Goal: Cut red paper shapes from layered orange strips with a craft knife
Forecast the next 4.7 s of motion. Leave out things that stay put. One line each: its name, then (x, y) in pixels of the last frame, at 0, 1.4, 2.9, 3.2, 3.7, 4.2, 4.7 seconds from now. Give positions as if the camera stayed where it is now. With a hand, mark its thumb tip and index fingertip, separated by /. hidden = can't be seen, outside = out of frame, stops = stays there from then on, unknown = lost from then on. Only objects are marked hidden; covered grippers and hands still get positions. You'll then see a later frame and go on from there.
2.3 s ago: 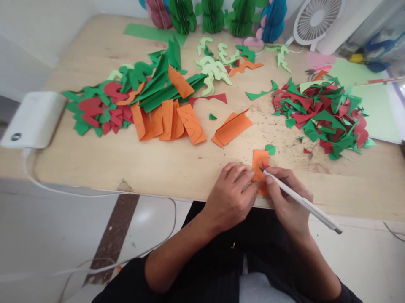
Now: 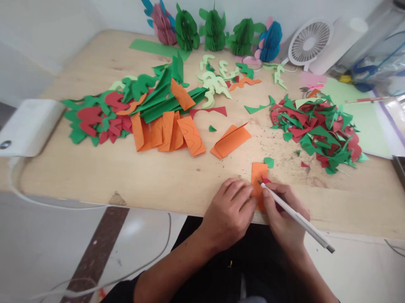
white pen: (297, 216) (311, 224) (270, 211) (271, 214) (292, 224) (292, 224) (311, 235)
red wavy paper template: (265, 186) (270, 195) (271, 197) (272, 198) (276, 202) (278, 201) (287, 215)
left hand: (253, 203)/(255, 203) (250, 203)/(253, 204) (252, 205)/(255, 204) (253, 206)/(256, 204) (269, 221)/(270, 214) (279, 224)/(279, 214) (287, 236)/(288, 234)
right hand: (266, 189)/(265, 190) (279, 193)/(276, 185) (280, 204)/(278, 197) (282, 206)/(281, 198) (288, 205)/(293, 198) (289, 206)/(293, 198) (299, 207)/(305, 203)

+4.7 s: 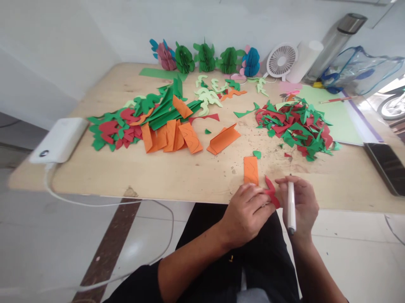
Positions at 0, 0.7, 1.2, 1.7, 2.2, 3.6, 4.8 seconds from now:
white pen: (291, 206) (296, 209) (292, 208) (258, 199) (253, 190) stops
red wavy paper template: (271, 193) (249, 167) (243, 176) stops
left hand: (271, 208)/(273, 209) (246, 183)/(253, 182) (238, 189)/(243, 193) (241, 192)/(243, 193) (245, 190)/(247, 190) (239, 181)/(242, 178) (238, 172)/(238, 175)
right hand: (280, 185)/(285, 182) (285, 183)/(289, 180) (281, 184)/(282, 180) (260, 184)/(256, 177) (253, 176)/(249, 171) stops

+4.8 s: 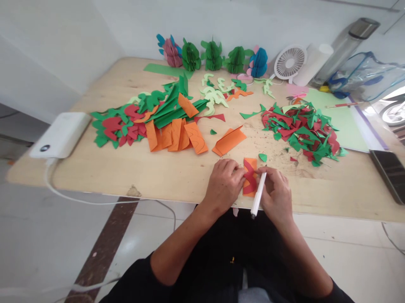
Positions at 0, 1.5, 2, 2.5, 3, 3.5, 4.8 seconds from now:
white pen: (259, 194) (259, 195) (259, 195) (259, 195) (259, 195) (261, 194) (269, 200)

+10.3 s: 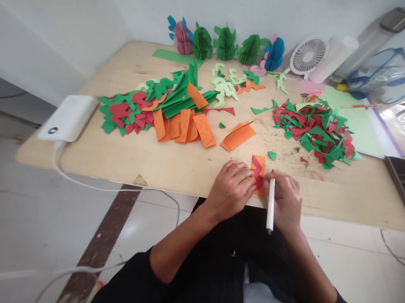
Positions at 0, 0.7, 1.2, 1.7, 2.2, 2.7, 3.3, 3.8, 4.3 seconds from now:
white pen: (271, 204) (271, 204) (276, 203) (297, 190) (290, 182) (288, 182) (286, 181) (287, 183) (289, 183)
right hand: (268, 184)/(264, 179) (267, 183)/(264, 179) (268, 182)/(265, 178) (271, 175)/(264, 169) (262, 172)/(260, 172) stops

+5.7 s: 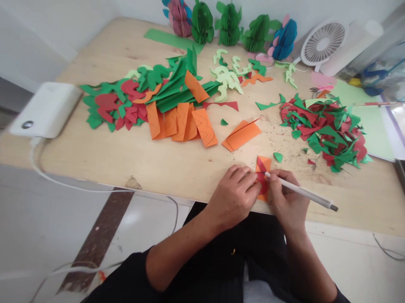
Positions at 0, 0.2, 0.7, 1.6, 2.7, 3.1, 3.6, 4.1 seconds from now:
white pen: (301, 191) (300, 190) (297, 188) (305, 188) (299, 209) stops
red wavy paper template: (261, 177) (261, 177) (261, 176) (262, 177) (263, 178) (263, 177) (257, 174) (240, 170)
left hand: (257, 189)/(258, 187) (257, 189)/(258, 187) (257, 189)/(258, 188) (256, 189)/(258, 189) (259, 193)/(257, 194) (256, 189)/(253, 194) (252, 186)/(252, 194) (236, 182)/(239, 186)
right hand: (271, 176)/(269, 176) (270, 175)/(268, 175) (269, 173)/(267, 172) (276, 170)/(271, 166) (282, 188)/(277, 177) stops

